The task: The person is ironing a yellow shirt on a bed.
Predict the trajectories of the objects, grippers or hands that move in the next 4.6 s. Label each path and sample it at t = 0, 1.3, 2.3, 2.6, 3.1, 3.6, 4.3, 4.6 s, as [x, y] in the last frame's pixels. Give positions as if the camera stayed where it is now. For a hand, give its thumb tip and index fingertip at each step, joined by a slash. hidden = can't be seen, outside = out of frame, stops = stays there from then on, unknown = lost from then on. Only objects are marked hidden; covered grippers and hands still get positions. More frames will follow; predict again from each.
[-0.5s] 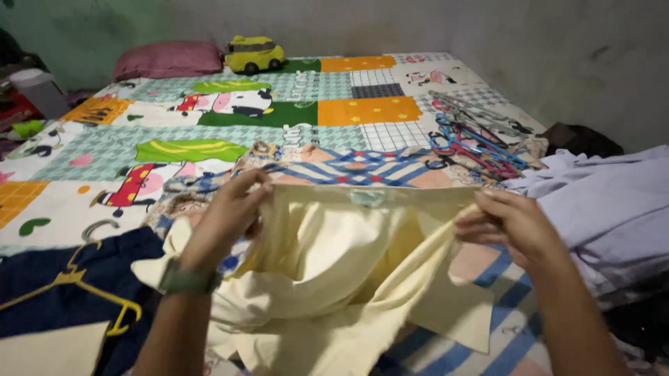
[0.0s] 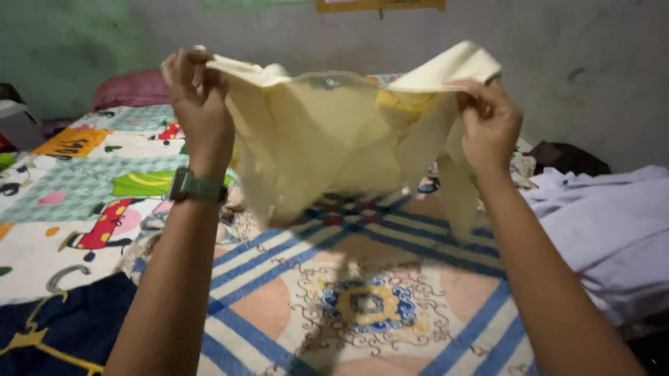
pale yellow shirt: [340, 141] [356, 246] [350, 244] stops
black clothes iron: hidden outside [408, 349] [371, 342] [291, 334] [303, 338] [496, 368] [615, 324]
left hand: [218, 71]/[208, 57] [264, 306]/[252, 293] [253, 306]/[241, 295] [248, 306]/[237, 297] [224, 305]/[214, 302] [189, 316]/[187, 315] [191, 317]/[188, 316] [200, 312]/[198, 312]
right hand: [464, 98]/[456, 84] outside [407, 321]/[412, 307] [377, 315]/[385, 302] [302, 312]/[307, 296] [300, 314]/[309, 300] [490, 331]/[498, 319] [636, 307]/[648, 320]

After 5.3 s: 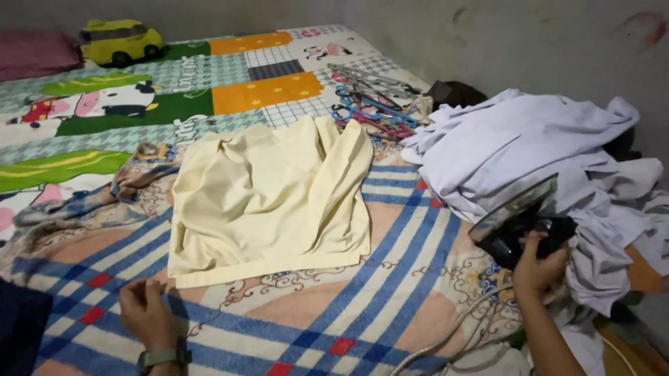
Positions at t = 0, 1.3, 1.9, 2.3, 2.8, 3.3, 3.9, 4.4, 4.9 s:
pale yellow shirt: [272, 201] [272, 201] [272, 201] [272, 201] [272, 199] [297, 182] [319, 160] [332, 185] [348, 187]
black clothes iron: [521, 228] hidden hidden hidden hidden [464, 263] stops
yellow plastic hanger: outside outside outside outside outside [191, 195] [186, 122] [178, 93] [251, 107]
folded cream garment: outside outside outside outside outside outside [156, 341] [190, 316] [245, 292]
left hand: [150, 282]/[148, 285] [53, 331]/[41, 323] outside outside outside [197, 199]/[190, 194] [196, 136]/[186, 139] [208, 112]/[196, 101] [208, 127]/[232, 147]
right hand: [538, 233]/[544, 238] [259, 303]/[244, 285] outside outside [304, 270]/[291, 254] [341, 220]/[339, 203] [327, 101]/[329, 82] [299, 92]/[295, 71] [338, 110]/[325, 103]

